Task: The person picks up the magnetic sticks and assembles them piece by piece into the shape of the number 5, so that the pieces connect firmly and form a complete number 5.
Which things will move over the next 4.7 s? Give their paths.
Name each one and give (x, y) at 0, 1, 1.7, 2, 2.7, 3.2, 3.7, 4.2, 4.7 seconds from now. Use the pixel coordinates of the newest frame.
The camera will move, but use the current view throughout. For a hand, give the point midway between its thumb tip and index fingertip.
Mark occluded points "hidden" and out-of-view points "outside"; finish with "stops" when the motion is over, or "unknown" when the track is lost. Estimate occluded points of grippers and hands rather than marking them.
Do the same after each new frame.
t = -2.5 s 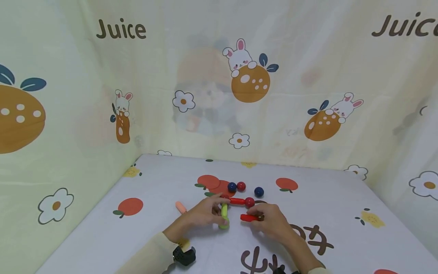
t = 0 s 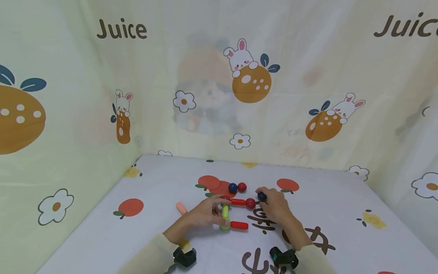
dark blue magnetic ball: (262, 196) (262, 189) (257, 195) (251, 202) (253, 225) stops
right hand: (264, 195) (265, 185) (260, 192) (254, 200) (256, 223) (257, 224) (258, 225) (258, 227) (259, 217)

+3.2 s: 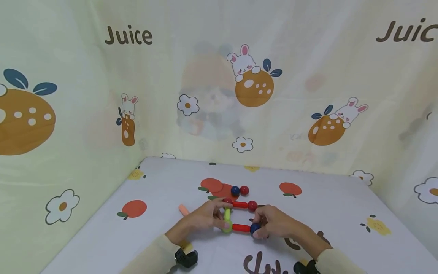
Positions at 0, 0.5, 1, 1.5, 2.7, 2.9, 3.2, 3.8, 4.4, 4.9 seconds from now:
red magnetic stick: hidden hidden hidden hidden (280, 214) (280, 216) (279, 219) (276, 235) (265, 246) (260, 244)
right hand: (259, 227) (260, 229) (260, 231) (261, 220) (283, 213) (283, 216) (282, 219) (276, 229) (264, 237) (261, 230)

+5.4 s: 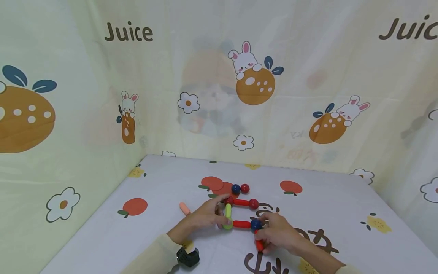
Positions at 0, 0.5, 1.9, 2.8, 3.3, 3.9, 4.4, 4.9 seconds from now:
red magnetic ball: (244, 188) (244, 188) (244, 188) (244, 188) (246, 190) (246, 188) (253, 184) (251, 187)
right hand: (261, 226) (261, 221) (257, 186) (248, 188) (252, 190) (252, 188) (257, 183) (255, 187)

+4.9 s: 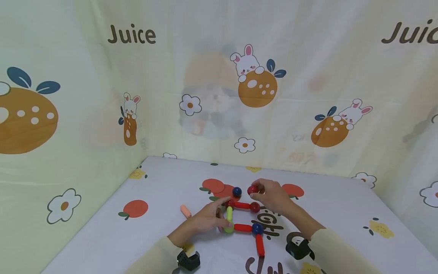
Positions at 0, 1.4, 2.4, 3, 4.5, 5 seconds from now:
red magnetic ball: (253, 190) (251, 225) (257, 258) (257, 263) (261, 261) (261, 261)
right hand: (257, 190) (255, 222) (262, 252) (262, 256) (262, 254) (262, 250)

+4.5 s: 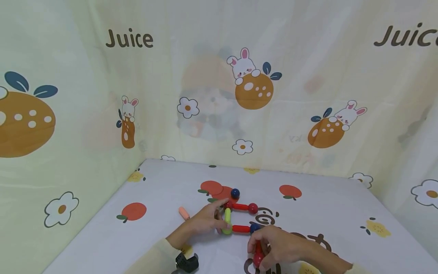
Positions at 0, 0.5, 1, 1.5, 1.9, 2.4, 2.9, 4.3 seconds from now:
pink magnetic stick: (184, 213) (184, 213) (184, 213) (184, 213) (184, 213) (184, 214) (185, 216) (221, 242)
left hand: (237, 209) (237, 209) (238, 206) (213, 202) (199, 211) (195, 215) (198, 215) (236, 241)
right hand: (260, 255) (260, 251) (259, 235) (259, 229) (260, 233) stops

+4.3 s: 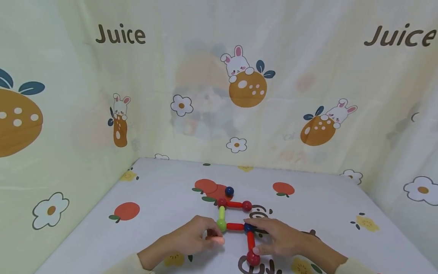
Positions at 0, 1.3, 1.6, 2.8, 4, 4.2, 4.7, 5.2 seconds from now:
pink magnetic stick: (216, 240) (236, 256) stops
left hand: (230, 238) (247, 254) (243, 249) (237, 204) (238, 188) stops

